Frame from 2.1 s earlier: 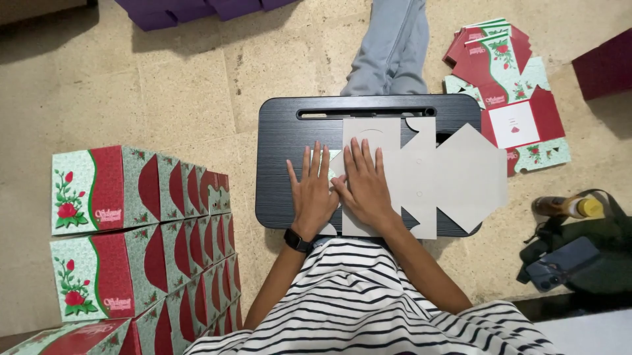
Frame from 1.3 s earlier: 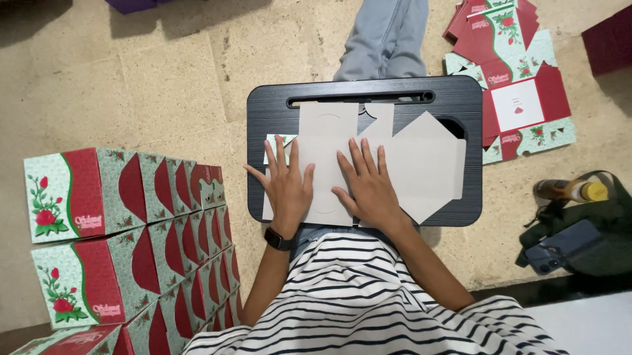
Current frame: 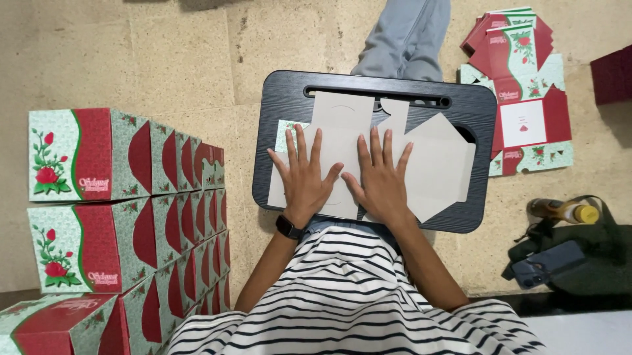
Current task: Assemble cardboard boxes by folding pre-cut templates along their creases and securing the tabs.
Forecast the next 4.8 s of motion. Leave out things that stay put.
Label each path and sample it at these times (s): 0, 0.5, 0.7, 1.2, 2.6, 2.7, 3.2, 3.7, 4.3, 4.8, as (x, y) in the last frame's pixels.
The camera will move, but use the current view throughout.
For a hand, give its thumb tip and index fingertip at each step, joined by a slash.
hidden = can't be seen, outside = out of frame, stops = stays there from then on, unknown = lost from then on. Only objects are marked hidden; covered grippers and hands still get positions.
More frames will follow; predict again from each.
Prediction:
right hand: (340, 173)/(357, 136) (342, 174)/(358, 133) (337, 173)/(352, 133) (346, 174)/(366, 134) (342, 169)/(357, 141) (347, 170)/(365, 138) (339, 169)/(361, 134) (343, 170)/(363, 140) (338, 176)/(354, 145) (333, 177)/(347, 148)

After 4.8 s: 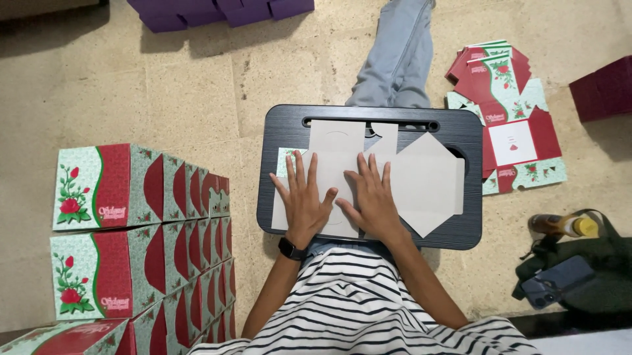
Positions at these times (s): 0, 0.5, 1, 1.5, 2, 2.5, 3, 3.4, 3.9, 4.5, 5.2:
left hand: (341, 186)/(316, 154) (345, 186)/(316, 157) (347, 184)/(322, 156) (357, 167)/(337, 132) (352, 171)/(323, 119) (342, 173)/(334, 148) (336, 180)/(332, 158) (333, 168)/(330, 164) (334, 172)/(338, 150) stops
right hand: (332, 200)/(344, 172) (340, 198)/(353, 166) (338, 199)/(349, 170) (343, 208)/(355, 178) (339, 206)/(357, 174) (346, 197)/(362, 172) (348, 193)/(368, 171) (345, 196)/(366, 177) (331, 190)/(352, 156) (319, 191)/(331, 155) (323, 186)/(335, 153)

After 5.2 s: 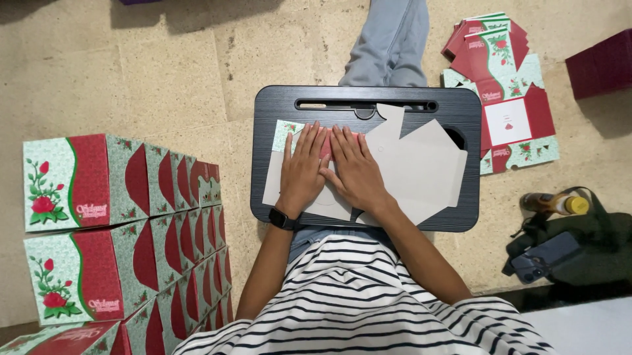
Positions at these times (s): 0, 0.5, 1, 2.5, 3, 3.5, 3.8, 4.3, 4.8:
right hand: (317, 170)/(329, 135) (337, 161)/(357, 127) (351, 157)/(372, 124) (375, 148)/(390, 130) (365, 154)/(387, 128) (365, 153)/(385, 129) (363, 148)/(390, 123) (370, 142)/(393, 126) (370, 148)/(396, 128)

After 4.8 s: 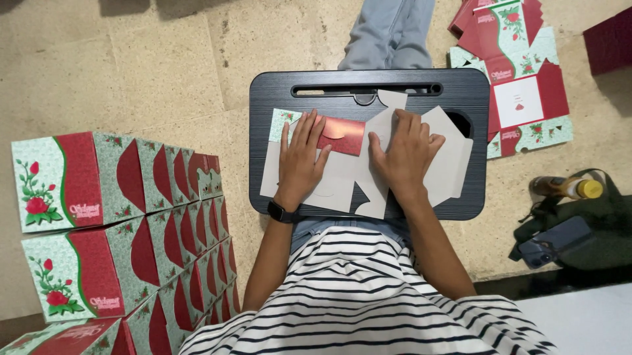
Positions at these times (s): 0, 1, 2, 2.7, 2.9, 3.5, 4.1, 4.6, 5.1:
red and green floral cardboard box template: (364, 158) (350, 166) (329, 168) (328, 168) (326, 166) (320, 170) (310, 173) stops
left hand: (332, 145)/(326, 118) (313, 157)/(310, 130) (289, 160)/(290, 133) (315, 163)/(328, 131) (326, 151)/(326, 134) (332, 153)/(316, 134) (318, 157)/(304, 134) (327, 163)/(342, 127) (328, 163)/(346, 134)
right hand: (371, 133)/(398, 111) (364, 151)/(379, 92) (325, 190)/(339, 149) (325, 172)/(337, 141) (337, 163)/(354, 133) (375, 147)/(396, 105) (356, 174)/(364, 142) (333, 179)/(350, 140) (345, 184)/(375, 144)

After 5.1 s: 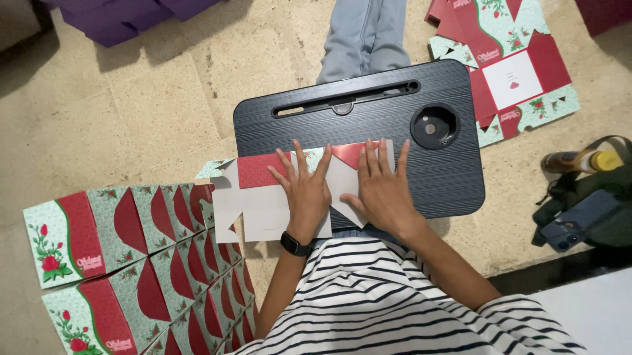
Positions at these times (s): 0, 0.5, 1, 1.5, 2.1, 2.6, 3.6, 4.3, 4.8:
red and green floral cardboard box template: (304, 188) (303, 190) (303, 194) (302, 192) (292, 191) (290, 189) (297, 191) (292, 190) (295, 179)
left hand: (319, 178)/(331, 147) (321, 175)/(330, 151) (354, 164)/(330, 154) (352, 167)/(330, 153) (344, 165)/(322, 154) (343, 165)/(320, 155) (343, 223)/(339, 190) (339, 199)/(328, 191) (312, 198)/(311, 179)
right hand: (337, 197)/(361, 152) (343, 189)/(366, 149) (356, 191)/(383, 143) (380, 153)/(381, 138) (377, 176)/(391, 175) (381, 211)/(384, 206) (377, 219)/(375, 194) (366, 206)/(372, 191) (387, 183)/(383, 169)

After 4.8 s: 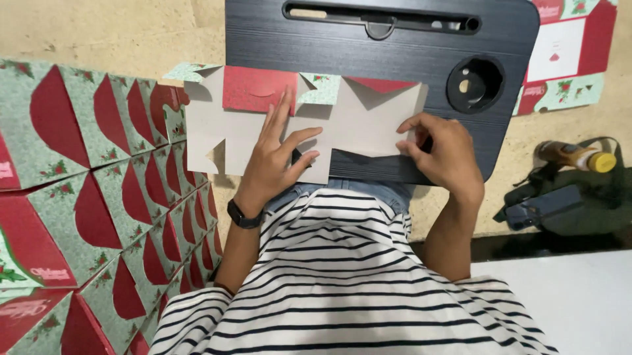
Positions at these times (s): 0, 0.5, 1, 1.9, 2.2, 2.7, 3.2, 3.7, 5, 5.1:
red and green floral cardboard box template: (299, 122) (332, 102) (334, 95) (333, 97) (332, 99) (332, 98) (337, 97) (366, 97) stops
left hand: (318, 149)/(323, 127) (335, 185)/(343, 124) (342, 163)/(344, 123) (342, 129)/(340, 119) (338, 129)/(334, 117) (339, 122)/(332, 121) (317, 177)/(314, 127) (339, 162)/(341, 138) (316, 118)/(298, 96) (314, 117)/(297, 96)
right hand: (401, 148)/(401, 132) (437, 96)/(445, 94) (380, 105)/(381, 116) (357, 126)/(355, 123) (350, 120)/(366, 105) (343, 119)/(368, 95) (354, 114)/(350, 114) (388, 120)/(378, 121) (323, 119)/(351, 112) (325, 121)/(350, 116)

